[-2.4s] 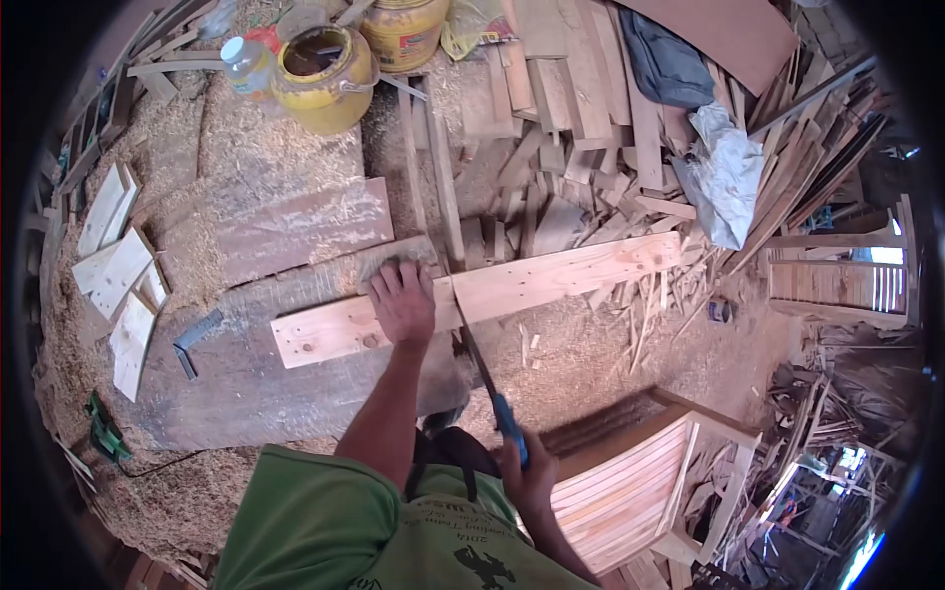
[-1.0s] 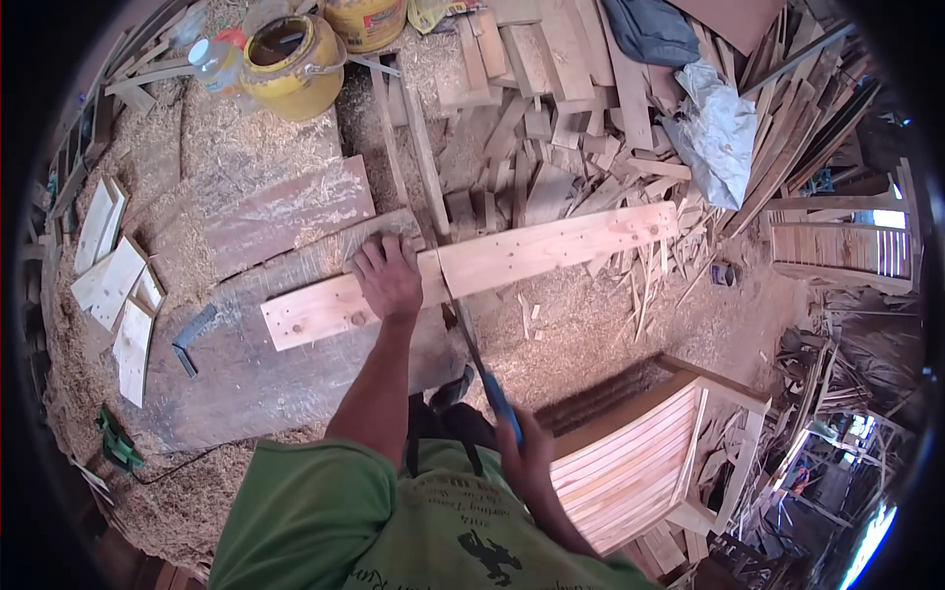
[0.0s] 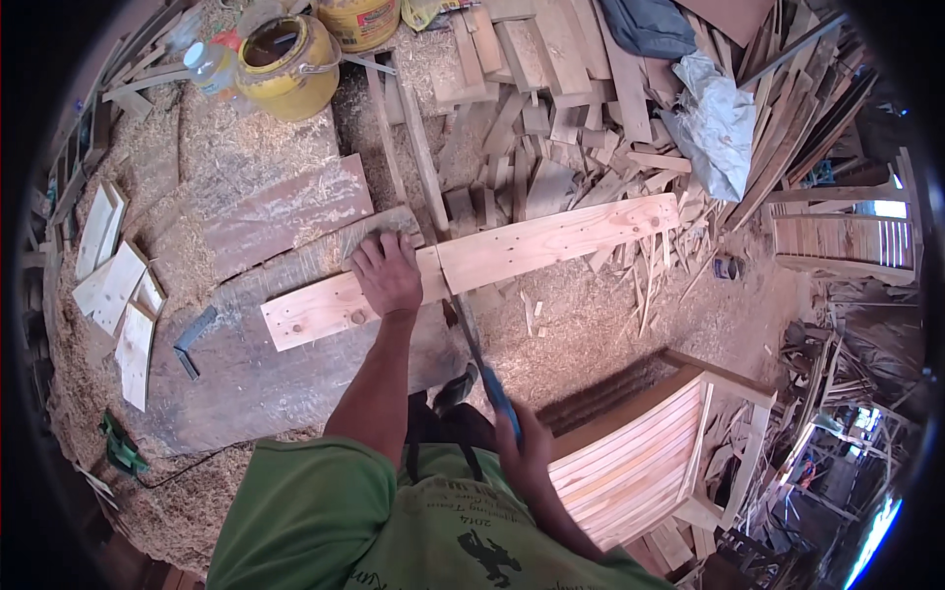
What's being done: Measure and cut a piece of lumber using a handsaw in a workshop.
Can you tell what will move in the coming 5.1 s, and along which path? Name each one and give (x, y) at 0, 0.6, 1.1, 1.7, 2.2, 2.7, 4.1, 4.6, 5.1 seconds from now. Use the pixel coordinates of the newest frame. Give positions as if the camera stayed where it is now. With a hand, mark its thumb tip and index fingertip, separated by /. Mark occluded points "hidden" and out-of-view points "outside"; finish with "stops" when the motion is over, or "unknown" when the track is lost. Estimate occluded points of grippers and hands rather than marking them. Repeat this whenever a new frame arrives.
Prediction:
handsaw with blue handle: (478, 358) (483, 365) (488, 369) (458, 308) (464, 318) (464, 318) (494, 395) (491, 348) (381, 289)
long pale wooden plank: (478, 260) (477, 261) (478, 259) (479, 255) (477, 257) (477, 258) (479, 257) (513, 236) (513, 236)
short pale wooden board: hidden hidden hidden hidden hidden hidden hidden (353, 300) (343, 330)
left hand: (406, 238)/(391, 239) (403, 239)/(388, 240) (401, 237)/(386, 238) (397, 237)/(383, 236) (397, 237)/(382, 239) (397, 238)/(384, 238) (399, 236)/(385, 240) (397, 233)/(384, 236) (386, 329)/(343, 286)
right hand: (495, 402)/(498, 387) (494, 409)/(500, 389) (493, 412)/(498, 389) (458, 343)/(466, 332) (463, 353)/(471, 338) (466, 356)/(475, 344) (497, 430)/(505, 415) (506, 403)/(511, 388) (451, 350)/(452, 320)

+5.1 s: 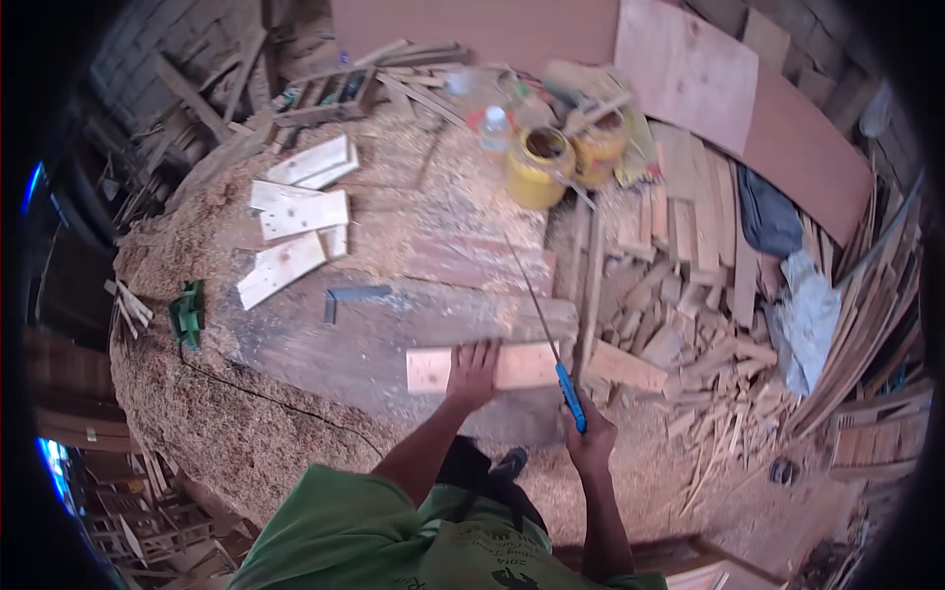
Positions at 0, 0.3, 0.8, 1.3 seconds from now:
handsaw with blue handle: (549, 339) (490, 282) stops
short pale wooden board: (483, 367) (401, 367) (326, 224) (326, 224)
left hand: (505, 391)/(497, 339) (411, 384)/(406, 345) (416, 250)/(408, 211) (557, 313)/(545, 293)
right hand: (566, 412)/(578, 390) (510, 360)/(514, 329) (547, 356)/(559, 347) (589, 375)/(570, 374)

